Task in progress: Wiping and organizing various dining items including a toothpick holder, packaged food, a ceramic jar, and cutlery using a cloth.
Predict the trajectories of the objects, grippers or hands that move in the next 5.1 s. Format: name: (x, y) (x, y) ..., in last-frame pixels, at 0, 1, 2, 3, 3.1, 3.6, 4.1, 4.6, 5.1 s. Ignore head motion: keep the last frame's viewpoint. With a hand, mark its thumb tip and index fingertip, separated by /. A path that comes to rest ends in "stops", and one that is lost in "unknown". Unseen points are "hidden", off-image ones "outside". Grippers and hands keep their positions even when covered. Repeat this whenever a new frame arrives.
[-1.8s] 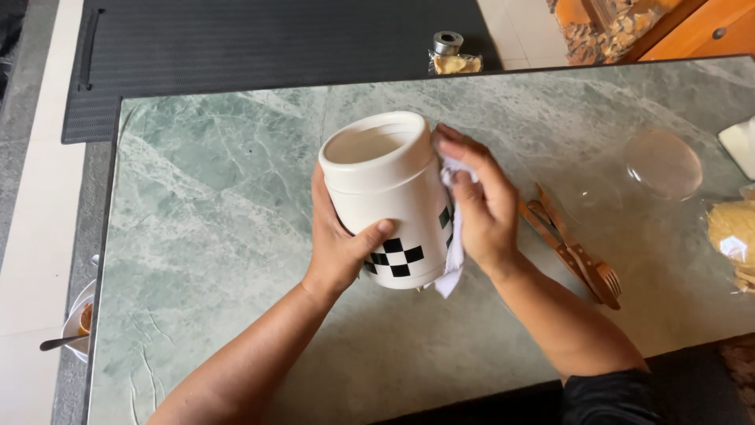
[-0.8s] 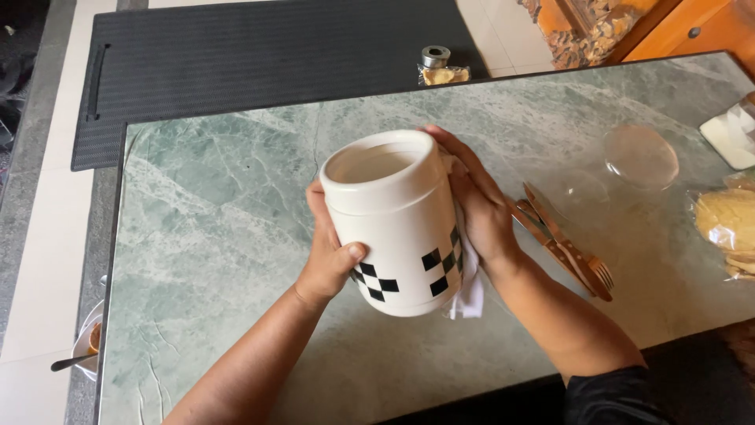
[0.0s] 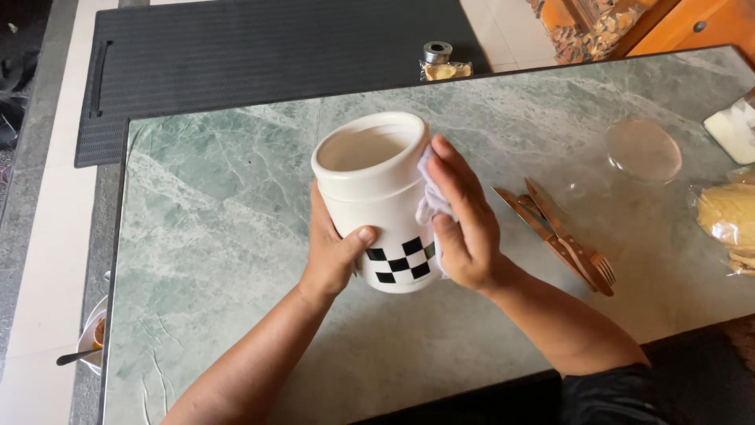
white ceramic jar with checkered pattern: (380, 203) (392, 207) (394, 216) (390, 218) (390, 215) (393, 219) (373, 196) (331, 170) (278, 180)
white cloth: (432, 203) (455, 195) (470, 246) (460, 251) (465, 240) (469, 266) (455, 248) (427, 251) (409, 227)
left hand: (367, 228)/(342, 165) (381, 242)/(350, 166) (366, 243)/(365, 174) (366, 248)/(355, 170) (365, 244)/(348, 163) (329, 221)/(340, 164) (334, 218)/(340, 160) (271, 208)/(298, 162) (322, 248)/(272, 189)
right hand: (453, 194)/(447, 142) (472, 184)/(463, 131) (470, 160)/(450, 128) (467, 169)/(450, 130) (477, 170)/(456, 130) (462, 161)/(439, 130) (446, 146)/(417, 128) (435, 157)/(406, 141) (416, 170)/(394, 162)

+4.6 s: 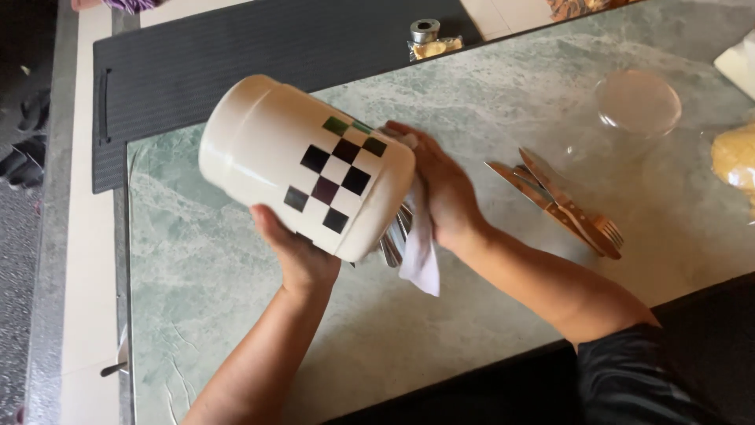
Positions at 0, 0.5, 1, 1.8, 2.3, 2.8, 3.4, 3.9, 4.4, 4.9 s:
white ceramic jar with checkered pattern: (309, 168) (265, 182) (301, 195) (549, 135) (516, 118) (518, 119) (491, 140) stops
white cloth: (420, 236) (400, 214) (422, 233) (651, 169) (716, 173) (695, 160) (623, 227) (631, 229) (433, 265) (439, 220)
wooden-handled steak knife: (566, 203) (566, 203) (566, 203) (566, 203) (566, 203) (566, 203) (579, 199) (601, 185) (392, 237) (417, 212)
left hand: (254, 213)/(281, 163) (311, 246)/(257, 193) (327, 276)/(228, 221) (516, 207)/(443, 110) (512, 154)/(445, 99) (516, 161)/(436, 110) (410, 220)/(359, 202) (435, 274)/(413, 244) (416, 258)/(424, 225) (418, 244)/(428, 236)
right hand: (416, 140)/(385, 128) (400, 155)/(376, 150) (385, 274)/(382, 166) (592, 175)/(653, 79) (665, 158)/(719, 89) (663, 149)/(713, 95) (592, 223)/(608, 211) (600, 212)/(613, 203) (417, 265)/(413, 242) (442, 230)/(437, 202)

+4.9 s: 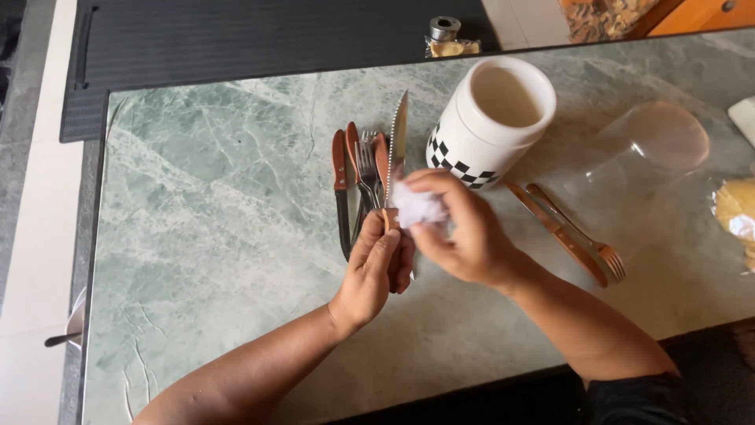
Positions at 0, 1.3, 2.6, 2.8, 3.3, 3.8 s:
white cloth: (419, 205) (476, 174) (417, 212) (433, 182) (501, 160) (483, 173)
wooden-handled steak knife: (392, 203) (415, 224) (391, 202) (404, 212) (416, 217) (416, 220)
left hand: (390, 231)/(402, 225) (407, 246)/(425, 245) (387, 225)/(405, 225) (393, 229)/(414, 231) (400, 234)/(421, 243) (401, 235)/(423, 237)
right hand: (420, 217)/(420, 186) (477, 151)/(488, 134) (406, 212)/(412, 195) (438, 184)/(441, 175) (501, 147)/(510, 134) (486, 175)/(491, 157)

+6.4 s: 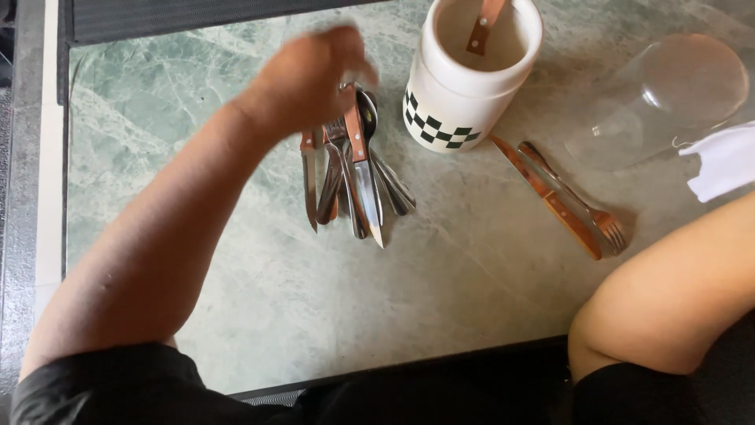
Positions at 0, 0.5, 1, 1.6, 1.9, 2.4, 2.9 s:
white cloth: hidden hidden hidden (411, 196) (400, 185) (509, 152) (377, 175)
wooden-handled steak knife: (361, 163) (363, 163) (348, 124) (307, 129) (318, 145) (324, 110) (336, 160)
left hand: (352, 66)/(368, 56) (351, 130)/(358, 135) (323, 94)/(331, 91) (285, 102)/(283, 100) (291, 97)/(296, 92) (263, 92)/(257, 78) (299, 129)/(306, 132)

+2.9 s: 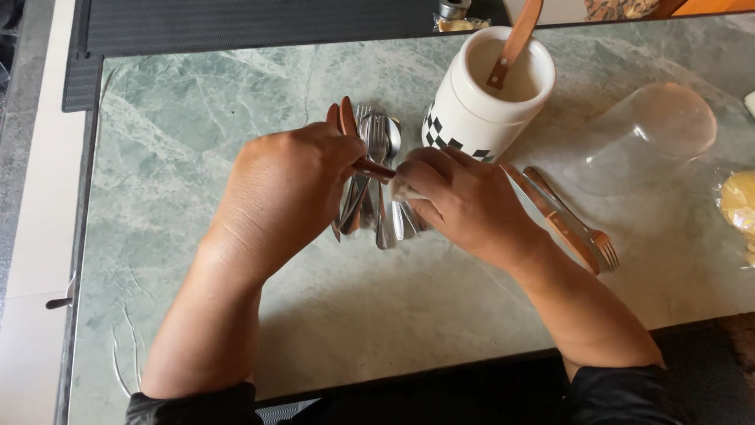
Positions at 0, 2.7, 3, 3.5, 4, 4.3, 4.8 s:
white cloth: (407, 192) (675, 148) (670, 140) (619, 132) (482, 130) (447, 159) (472, 176)
wooden-handled steak knife: (387, 176) (507, 80) stops
metal fork: hidden (353, 154) (351, 160) (356, 155) (412, 186) (419, 182) (421, 183)
left hand: (346, 149)/(350, 151) (372, 188)/(357, 188) (371, 191)/(357, 193) (362, 163)/(354, 169) (409, 199)/(403, 197) (413, 200)/(410, 198) (417, 199)/(413, 197)
right hand: (404, 193)/(409, 179) (703, 108)/(679, 103) (704, 109)/(682, 101) (613, 105)/(646, 73) (462, 123)/(480, 112) (452, 135)/(468, 126) (487, 126)/(468, 104)

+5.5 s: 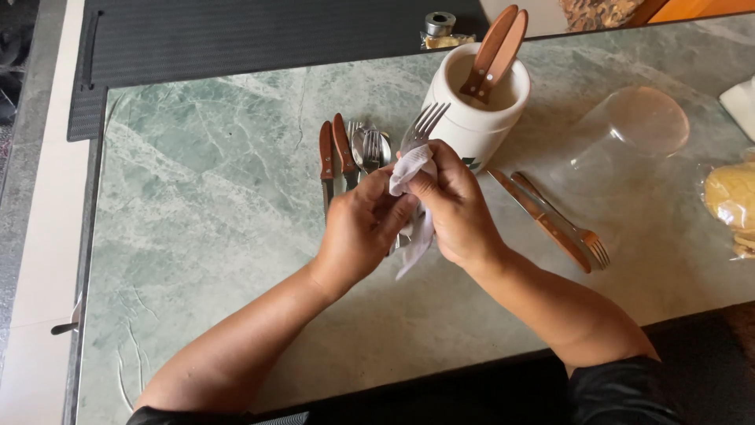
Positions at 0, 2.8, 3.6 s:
white cloth: (413, 195) hidden (420, 172)
metal fork: (399, 177) (461, 77) (461, 77)
metal fork: (372, 163) (348, 176) (406, 205)
left hand: (406, 197)/(399, 185) (351, 185)/(339, 189) (407, 225)/(404, 206)

